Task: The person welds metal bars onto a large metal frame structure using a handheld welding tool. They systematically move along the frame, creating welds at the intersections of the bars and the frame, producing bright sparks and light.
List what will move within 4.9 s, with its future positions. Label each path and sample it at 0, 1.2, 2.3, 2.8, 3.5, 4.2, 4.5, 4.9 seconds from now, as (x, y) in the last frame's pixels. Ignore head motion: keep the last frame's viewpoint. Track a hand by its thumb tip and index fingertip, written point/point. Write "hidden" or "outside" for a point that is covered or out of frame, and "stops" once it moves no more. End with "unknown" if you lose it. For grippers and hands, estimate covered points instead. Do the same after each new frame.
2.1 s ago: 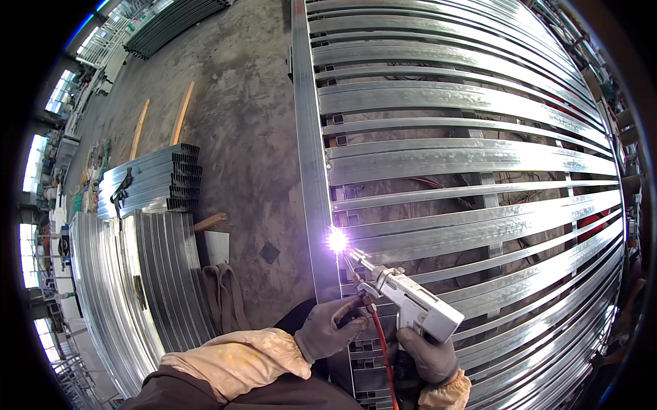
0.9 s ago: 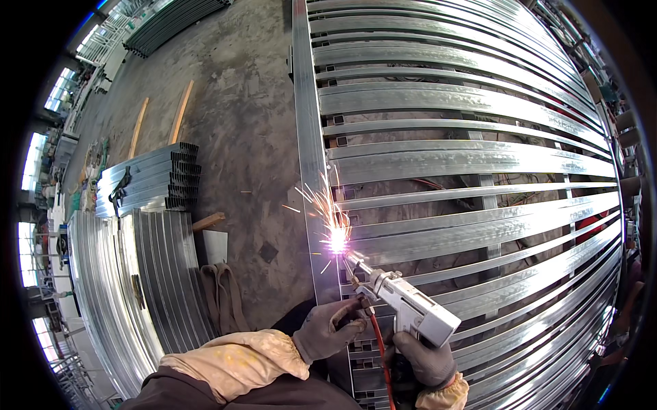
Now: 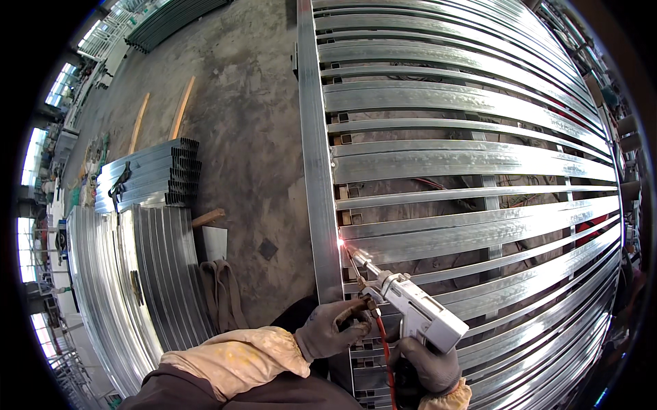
silver handheld welding gun with hose: (423, 311) (409, 296) (413, 299) (413, 302) (413, 307) stops
left hand: (364, 328)/(370, 303) (363, 323)/(367, 280) (365, 325)/(368, 281) (363, 325)/(368, 285) (364, 324)/(370, 294) (364, 326)/(370, 299) (365, 328)/(371, 301) (365, 328)/(369, 304)
right hand: (403, 343)/(400, 324) (389, 328)/(388, 310) (393, 332)/(390, 315) (393, 334)/(389, 322) (393, 339)/(389, 323) (393, 343)/(389, 329) stops

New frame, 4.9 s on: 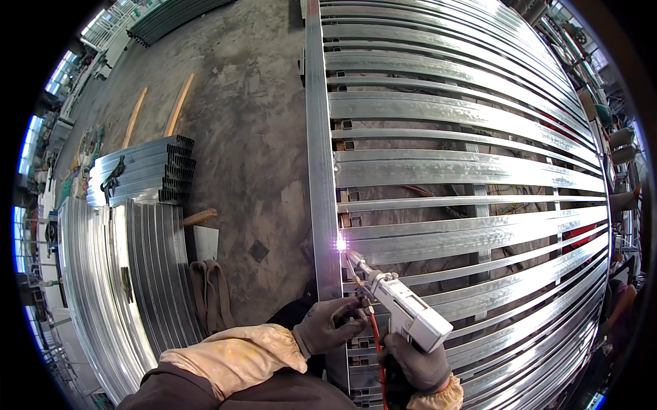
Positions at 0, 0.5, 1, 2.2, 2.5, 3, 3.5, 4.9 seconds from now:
silver handheld welding gun with hose: (409, 310) (412, 310) (411, 300) (544, 339) (568, 409) outside outside (355, 157)
left hand: (361, 326)/(365, 303) (361, 328)/(367, 304) (365, 326)/(368, 295) (362, 340)/(370, 327) (352, 346)/(370, 331) (258, 409)/(361, 394) (283, 187)/(349, 217) (310, 69)/(344, 105)
right hand: (391, 338)/(386, 329) (393, 342)/(388, 327) (395, 333)/(390, 321) (532, 366)/(515, 359) outside unknown

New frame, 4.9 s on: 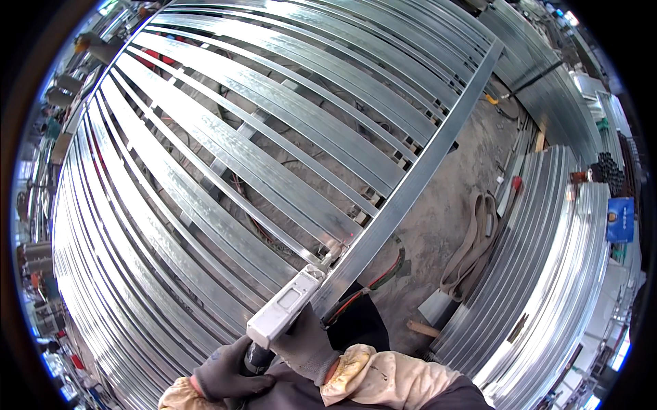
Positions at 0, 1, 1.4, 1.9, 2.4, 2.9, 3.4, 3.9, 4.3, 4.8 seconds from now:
left hand: (271, 387)/(265, 343) (266, 368)/(267, 332) stops

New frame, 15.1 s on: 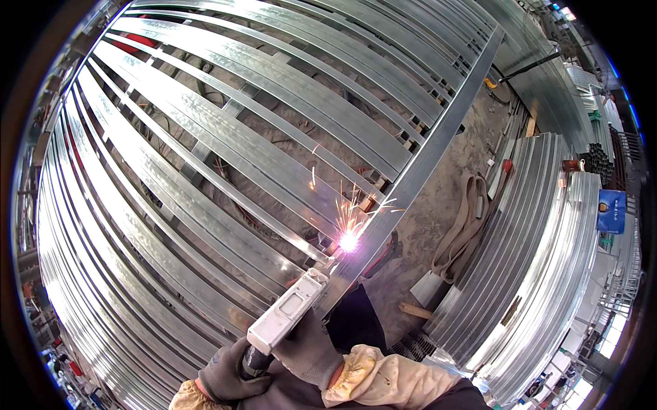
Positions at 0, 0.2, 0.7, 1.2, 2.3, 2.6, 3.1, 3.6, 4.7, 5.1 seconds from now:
silver handheld welding gun with hose: (288, 310) (289, 310) (290, 308) (291, 311) (595, 278) (636, 230) hidden hidden hidden hidden
left hand: (268, 382)/(266, 341) (269, 383)/(265, 341) (269, 382)/(265, 342) (271, 387)/(263, 345) (531, 346)/(556, 300) (564, 290)/(578, 240) (474, 188)/(460, 159) (456, 149)/(434, 133) (429, 151)/(413, 147) (401, 169)/(391, 201)
right hand: (259, 336)/(274, 312) (260, 336)/(273, 311) (261, 333)/(272, 314) (259, 344)/(267, 318) (575, 290)/(569, 263) (632, 232)/(621, 208) unknown

